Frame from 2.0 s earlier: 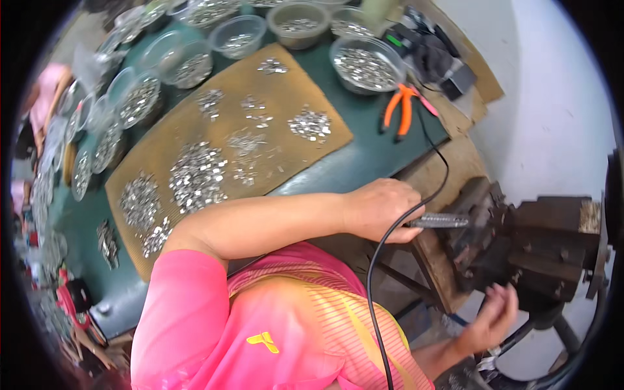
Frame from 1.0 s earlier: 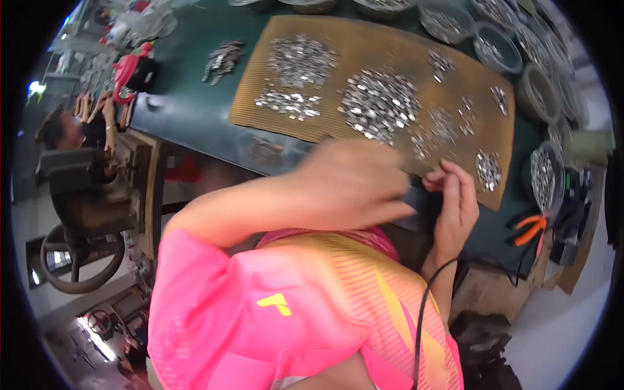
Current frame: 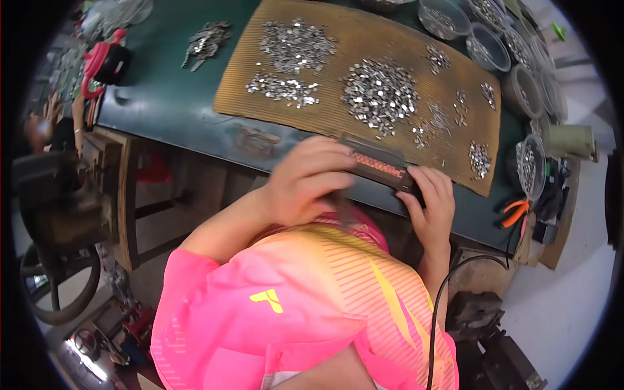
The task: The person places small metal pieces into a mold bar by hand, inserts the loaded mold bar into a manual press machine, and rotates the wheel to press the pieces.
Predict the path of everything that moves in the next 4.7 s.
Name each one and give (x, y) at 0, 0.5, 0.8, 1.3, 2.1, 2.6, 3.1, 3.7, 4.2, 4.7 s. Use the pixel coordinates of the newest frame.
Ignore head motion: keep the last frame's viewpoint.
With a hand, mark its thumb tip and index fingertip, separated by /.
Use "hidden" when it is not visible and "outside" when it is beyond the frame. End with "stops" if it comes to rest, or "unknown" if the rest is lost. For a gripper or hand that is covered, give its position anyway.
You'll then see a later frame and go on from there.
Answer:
long dark metal mold bar: (375, 166) (348, 161) (371, 167) (348, 163) (368, 166) stops
left hand: (341, 214)/(350, 179) (316, 163)/(324, 139) (356, 169)/(365, 156) (251, 45)/(244, 36) (353, 163)/(365, 151) (354, 162)/(365, 151) (354, 164)/(364, 153) (353, 166)/(363, 156) (355, 167)/(366, 156) (359, 169)/(369, 159)
right hand: (399, 193)/(412, 168) (400, 195)/(414, 170) (405, 190)/(419, 168) (416, 191)/(421, 176) (468, 156)/(470, 149) (467, 128)/(470, 128) (468, 134)/(471, 130) (468, 133)/(471, 131) (407, 185)/(410, 180) (403, 183)/(410, 176)

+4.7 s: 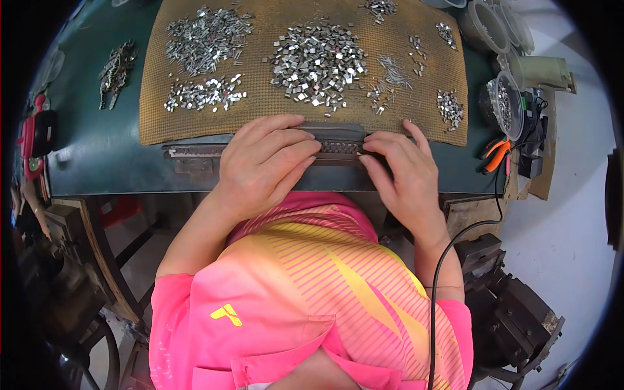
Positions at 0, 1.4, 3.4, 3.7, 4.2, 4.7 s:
left hand: (306, 159)/(314, 146) (402, 105)/(414, 98) (354, 136)/(360, 125) (333, 156)/(341, 146) (340, 157)/(344, 144) (345, 157)/(346, 142)
right hand: (363, 158)/(369, 149) (445, 131)/(450, 130) (406, 155)/(415, 148) (353, 159)/(358, 150) (401, 153)/(403, 143) (441, 138)/(444, 131)

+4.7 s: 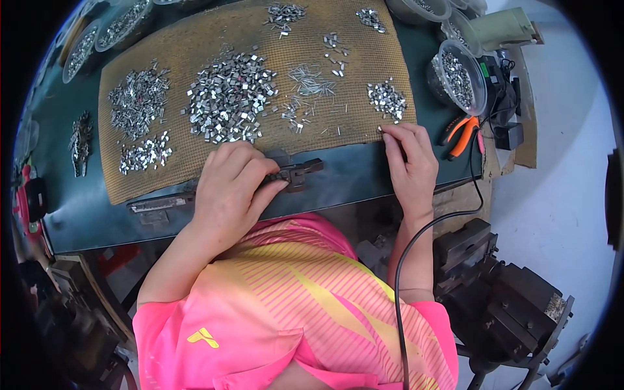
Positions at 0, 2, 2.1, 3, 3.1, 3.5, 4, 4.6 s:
left hand: (277, 184)/(271, 170) (242, 183)/(240, 164) (242, 184)/(240, 165) (252, 199)/(246, 180) (237, 199)/(230, 183) (169, 186)/(151, 163) (179, 199)/(165, 176) (112, 156)/(109, 149)
right hand: (386, 136)/(387, 128) (276, 188)/(272, 181) (275, 187)/(270, 180) (284, 174)/(276, 165) (269, 170)/(254, 161) (196, 150)/(164, 139) (212, 163)/(188, 156) (195, 153)/(195, 148)

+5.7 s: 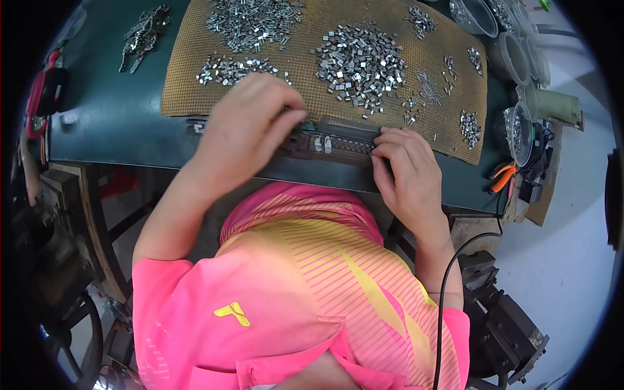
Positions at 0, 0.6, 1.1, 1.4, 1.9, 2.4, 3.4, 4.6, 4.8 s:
left hand: (298, 116)/(294, 105) (353, 156)/(360, 148) (268, 110)/(268, 100) (256, 101)/(258, 91) (260, 108)/(264, 99) (265, 106)/(265, 97) (264, 99)/(264, 93) stops
right hand: (377, 158)/(378, 151) (376, 156)/(378, 148) (364, 151)/(372, 143) (321, 109)/(319, 101) (293, 97)/(300, 93) (314, 104)/(314, 97) (369, 154)/(371, 146) (294, 86)/(302, 84) (296, 90)/(304, 85)

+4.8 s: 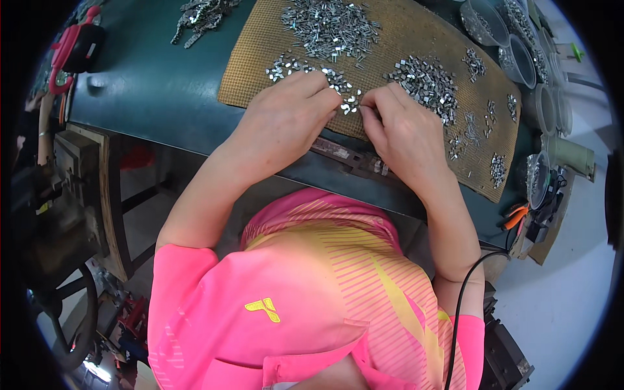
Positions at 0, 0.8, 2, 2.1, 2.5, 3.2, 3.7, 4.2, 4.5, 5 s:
left hand: (330, 111)/(330, 103) (340, 118)/(339, 110) (382, 169)/(393, 161) (372, 149)/(381, 141) (335, 111)/(338, 103) (341, 115)/(344, 106) (341, 110)/(344, 103) (335, 105)/(339, 98) (336, 107)/(339, 99) (341, 113)/(339, 105)
right hand: (365, 108)/(373, 106) (407, 179)/(412, 173) (409, 177)/(415, 167) (405, 177)/(412, 166) (403, 138)/(405, 128) (371, 96)/(374, 91) (410, 178)/(416, 172) (407, 180)/(411, 172) (408, 180)/(413, 172) (372, 120)/(374, 112)

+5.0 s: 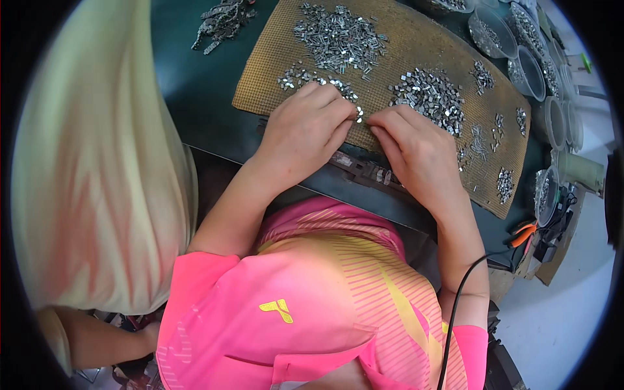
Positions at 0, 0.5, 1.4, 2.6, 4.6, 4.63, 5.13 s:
left hand: (347, 124)/(345, 117) (350, 125)/(347, 117) (351, 121)/(347, 113) (410, 149)/(414, 140) (423, 194)/(431, 188) (423, 193)/(431, 187) (414, 160)/(420, 152)
right hand: (376, 132)/(378, 124) (374, 127)/(381, 124) (403, 191)/(407, 181) (442, 174)/(445, 164) (435, 164)/(440, 159) (435, 163)/(440, 159) (436, 196)/(442, 189)

